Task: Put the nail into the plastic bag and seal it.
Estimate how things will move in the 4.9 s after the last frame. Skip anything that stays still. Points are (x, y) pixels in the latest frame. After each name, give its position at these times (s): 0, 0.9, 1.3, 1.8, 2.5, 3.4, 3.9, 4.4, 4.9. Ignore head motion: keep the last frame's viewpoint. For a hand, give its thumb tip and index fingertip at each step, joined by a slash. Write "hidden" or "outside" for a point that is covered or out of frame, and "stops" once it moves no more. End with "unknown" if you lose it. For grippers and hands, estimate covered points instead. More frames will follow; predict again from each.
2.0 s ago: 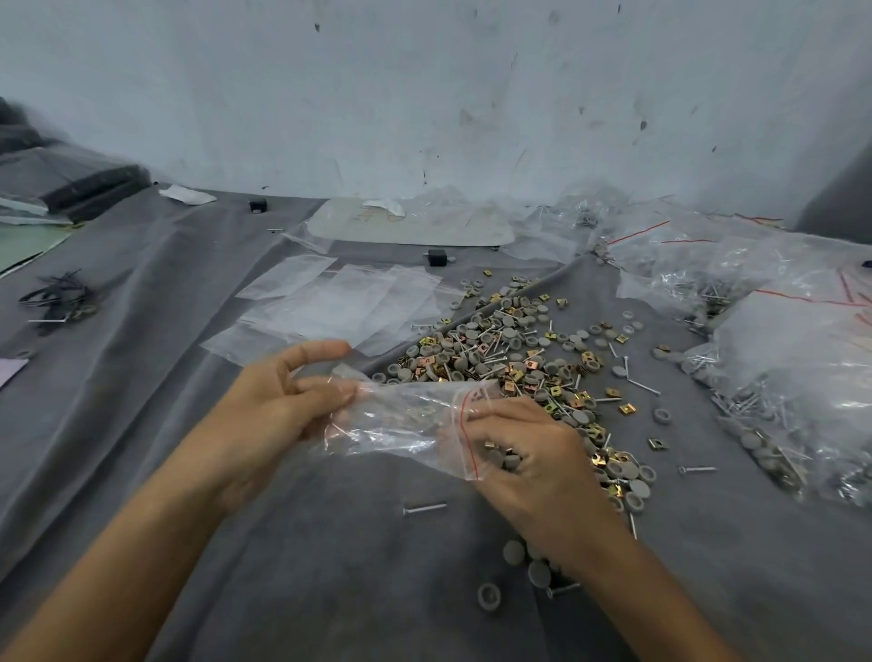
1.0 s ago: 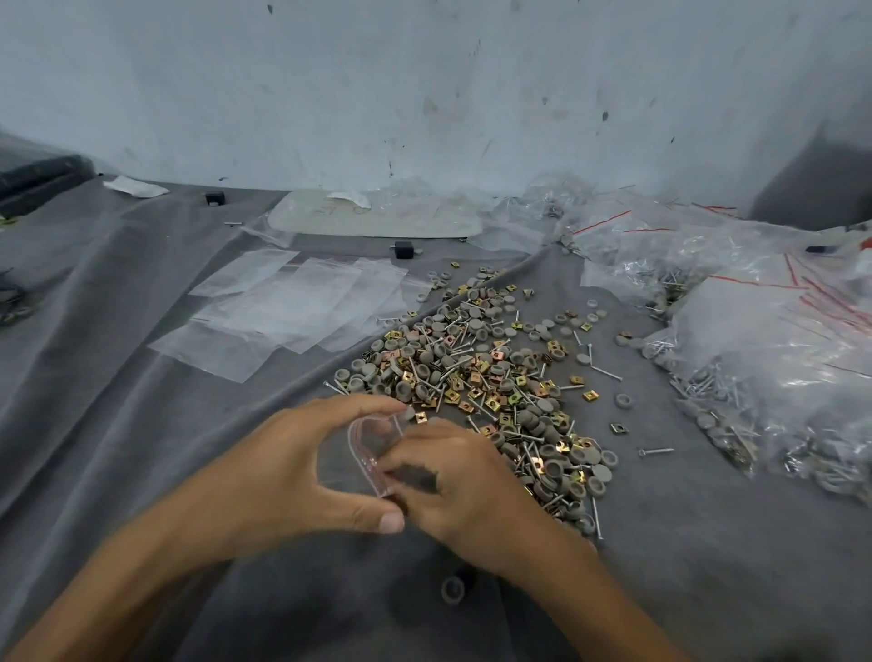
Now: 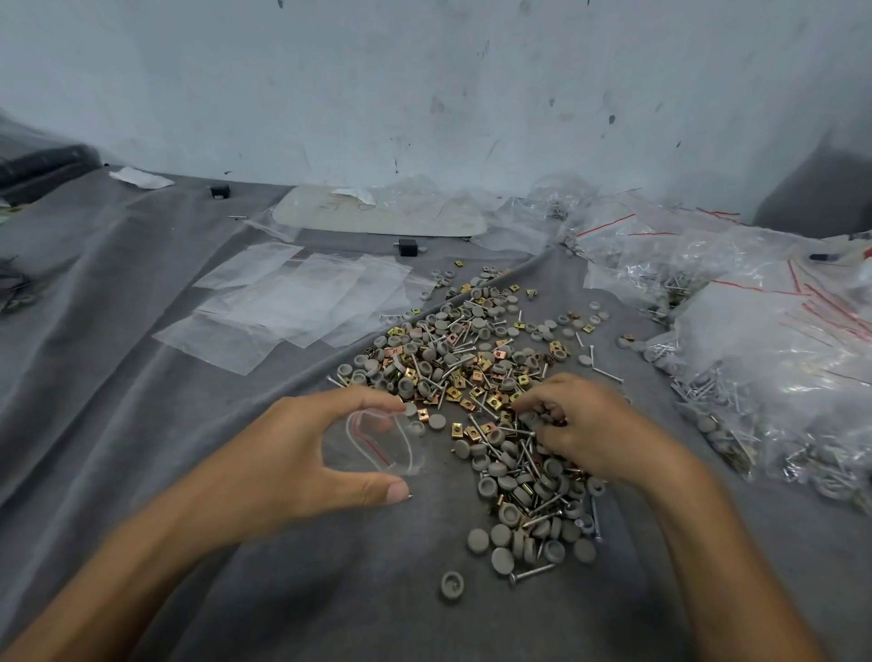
clear zip bag with red seal: (371, 442) (368, 439) (371, 439) (382, 439) (382, 438) (380, 438) (378, 430) (351, 411) (360, 422)
gray plastic cap: hidden hidden hidden hidden hidden (396, 532) (396, 532) (396, 534) (405, 414)
few gray plastic caps: (542, 414) (553, 385) (510, 379) (420, 409) (466, 401) (401, 413) hidden hidden hidden
left hand: (407, 504)/(415, 404) (405, 498)/(411, 399) (406, 501)/(414, 397) (419, 494)/(409, 365) (419, 491)/(414, 366) (422, 483)/(412, 366) (420, 482)/(410, 360) (393, 464)/(388, 348) (400, 477)/(395, 358)
right hand: (532, 425)/(506, 404) (522, 397)/(511, 382) (511, 378)/(496, 354) (426, 411)/(432, 396) (470, 429)/(440, 379) (409, 411)/(405, 405) (430, 386)/(426, 376) (386, 555)/(390, 529) (416, 425)/(417, 417)

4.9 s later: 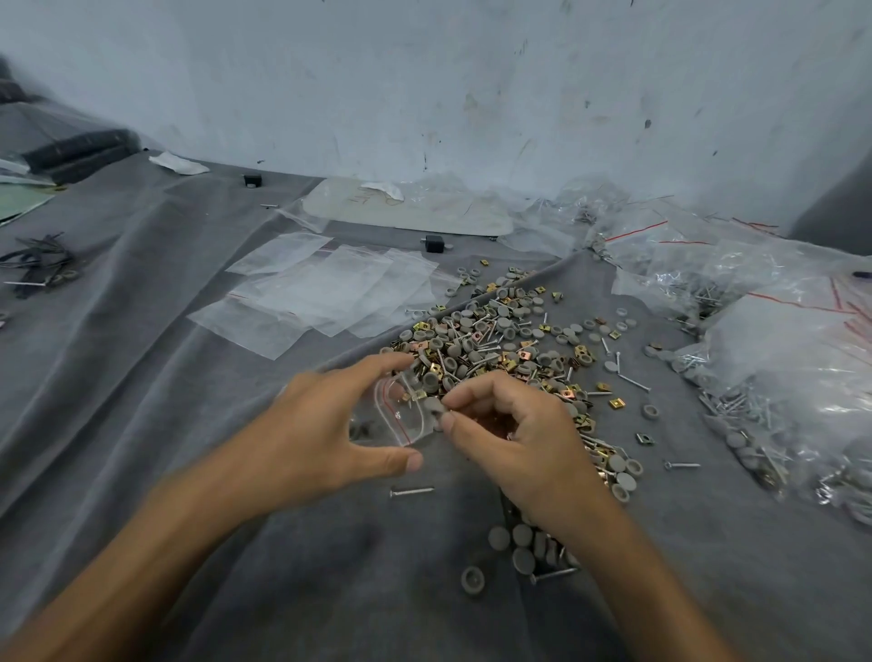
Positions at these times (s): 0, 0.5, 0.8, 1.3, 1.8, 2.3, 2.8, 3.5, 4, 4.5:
clear zip bag with red seal: (390, 412) (388, 413) (389, 414) (392, 417) (394, 417) (396, 416) (399, 420) (409, 428) stops
few gray caps and fittings: hidden hidden hidden (536, 447) (539, 432) (537, 403) (485, 395) (450, 408) (440, 409) (448, 429)
left hand: (429, 469)/(426, 352) (427, 474)/(426, 353) (425, 473)/(424, 354) (427, 473)/(427, 357) (430, 471)/(427, 361) (431, 466)/(426, 357) (435, 466)/(430, 356) (445, 476)/(445, 361) stops
right hand: (444, 418)/(447, 411) (535, 388)/(526, 382) (502, 471)/(498, 427) (517, 461)/(507, 434) (523, 437)/(513, 432) (524, 406)/(520, 398) (482, 406)/(482, 398) (449, 420)/(438, 383) (444, 416)/(436, 395) (448, 421)/(439, 395)

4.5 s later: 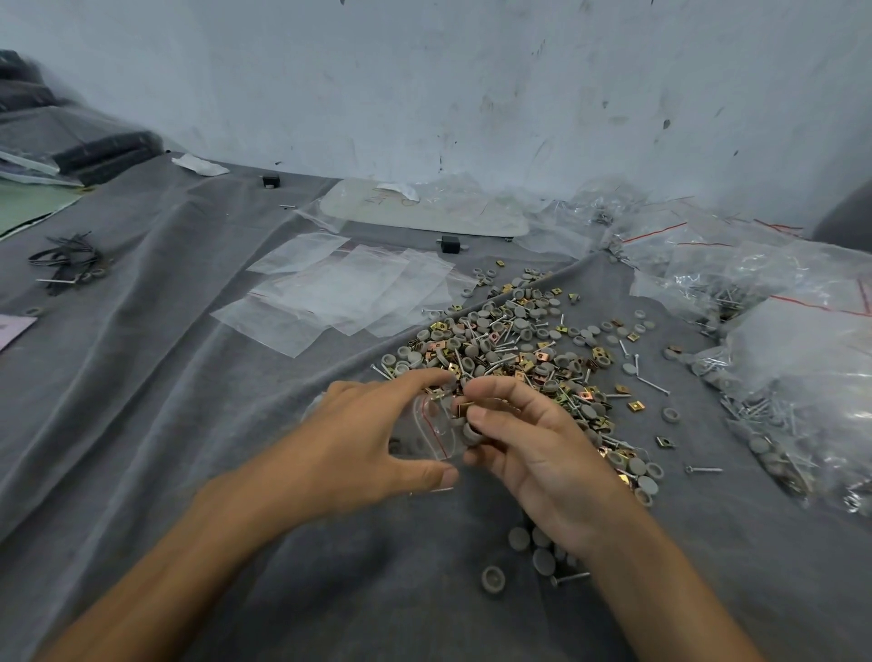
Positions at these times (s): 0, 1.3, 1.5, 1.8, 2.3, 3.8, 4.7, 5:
brass square nut: hidden (519, 385) (493, 390) (441, 400) hidden hidden hidden hidden
left hand: (465, 474)/(460, 362) (455, 463)/(446, 354) (457, 465)/(452, 356) (465, 474)/(458, 364) (463, 471)/(456, 359) (460, 464)/(456, 361) (457, 469)/(457, 362) (453, 459)/(454, 358)
right hand: (469, 420)/(460, 395) (516, 393)/(517, 388) (493, 399)/(498, 390) (450, 414)/(443, 398) (479, 388)/(494, 377) (468, 388)/(449, 388) (534, 369)/(525, 365) (531, 384)/(506, 379)

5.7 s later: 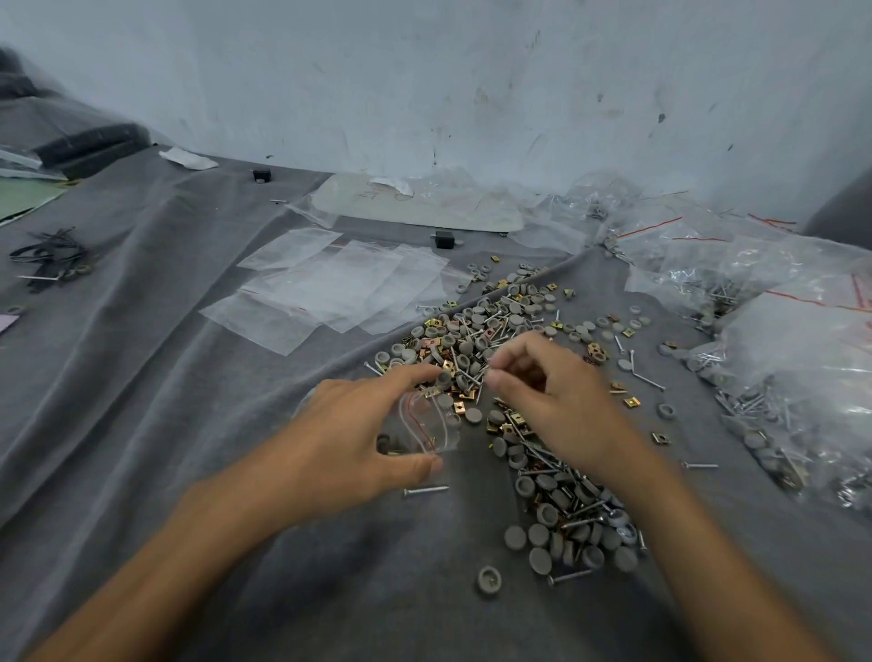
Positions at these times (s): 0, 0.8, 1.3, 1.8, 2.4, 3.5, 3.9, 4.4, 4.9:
clear zip bag with red seal: (417, 422) (416, 422) (417, 422) (418, 421) (350, 384) (286, 344) (421, 396) (426, 405) (412, 393)
silver nail: hidden hidden hidden hidden hidden hidden (497, 349) (455, 383) hidden
left hand: (444, 457)/(447, 357) (444, 457)/(451, 360) (446, 459)/(448, 362) (446, 457)/(450, 362) (402, 362)/(383, 287) (309, 275)/(308, 259) (439, 441)/(446, 329) (440, 449)/(453, 339) (431, 434)/(437, 326)
right hand: (487, 374)/(491, 375) (495, 393)/(493, 385) (502, 401)/(500, 398) (464, 391)/(442, 384) (492, 369)/(477, 348) (514, 386)/(514, 397) (507, 345)/(497, 354) (471, 364)/(453, 358) (567, 349)/(557, 345)

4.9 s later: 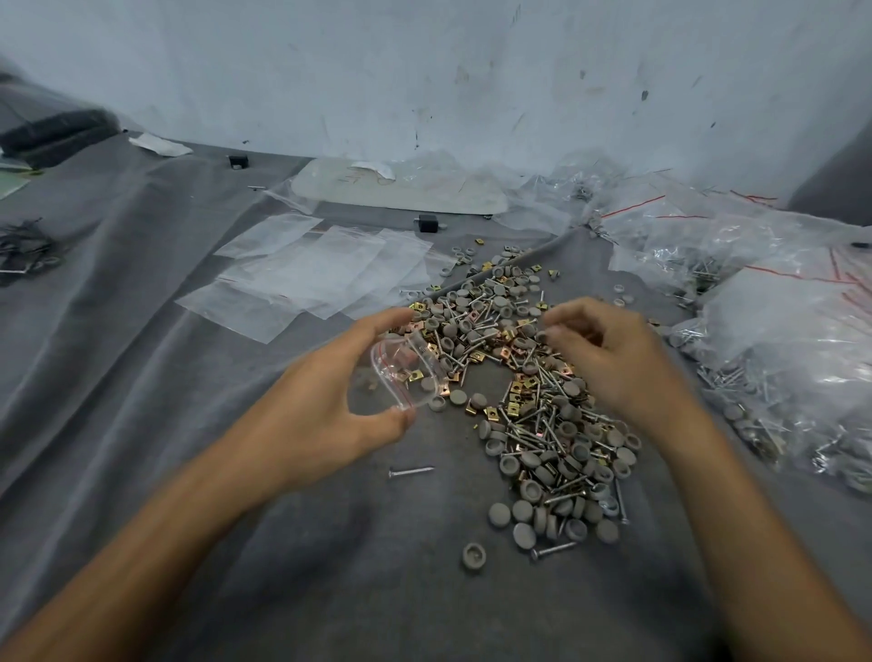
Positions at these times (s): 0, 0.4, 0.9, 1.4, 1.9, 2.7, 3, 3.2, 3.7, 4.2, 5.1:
clear zip bag with red seal: (392, 375) (391, 375) (392, 376) (397, 380) (407, 393) (396, 373) (393, 372) (393, 372) (401, 380) stops
silver nail: (411, 471) (411, 471) (411, 471) (411, 471) (411, 471) (411, 471) (411, 471) (405, 471) (433, 384) hidden hidden
silver nail: hidden hidden hidden (536, 330) (448, 360) hidden hidden hidden hidden hidden hidden
left hand: (413, 416)/(417, 308) (408, 420)/(416, 313) (409, 418)/(417, 313) (413, 419)/(420, 311) (423, 430)/(436, 326) (412, 416)/(419, 314) (419, 416)/(420, 310) (423, 417)/(422, 310) (417, 423)/(423, 316) stops
right hand: (549, 328)/(539, 324) (532, 363)/(546, 374) (533, 383)/(559, 398) (524, 342)/(516, 345) (435, 373)/(430, 376) (463, 359)/(458, 358) (410, 477)/(414, 467) (407, 464)/(415, 465) (436, 374)/(435, 380) (462, 369)/(453, 352) (502, 342)/(496, 347)

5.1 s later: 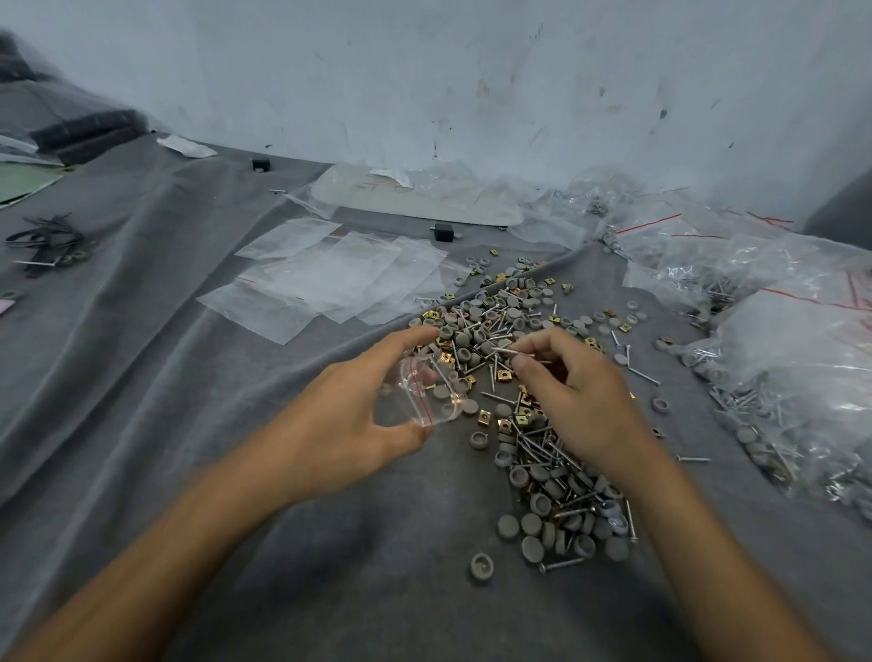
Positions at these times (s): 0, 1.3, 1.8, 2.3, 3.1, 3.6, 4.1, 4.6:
clear zip bag with red seal: (420, 390) (425, 423) (452, 421) (460, 431) (457, 407) (660, 389) outside outside
left hand: (432, 432)/(442, 326) (442, 385)/(433, 328) (452, 367)/(451, 372) (466, 376)/(464, 373) (425, 345)/(429, 344) unknown
right hand: (516, 354)/(510, 358) (467, 389)/(460, 375) (456, 380)/(460, 340) (469, 382)/(481, 381) (511, 408)/(507, 377) (766, 372)/(753, 382) outside (685, 440)/(686, 429)

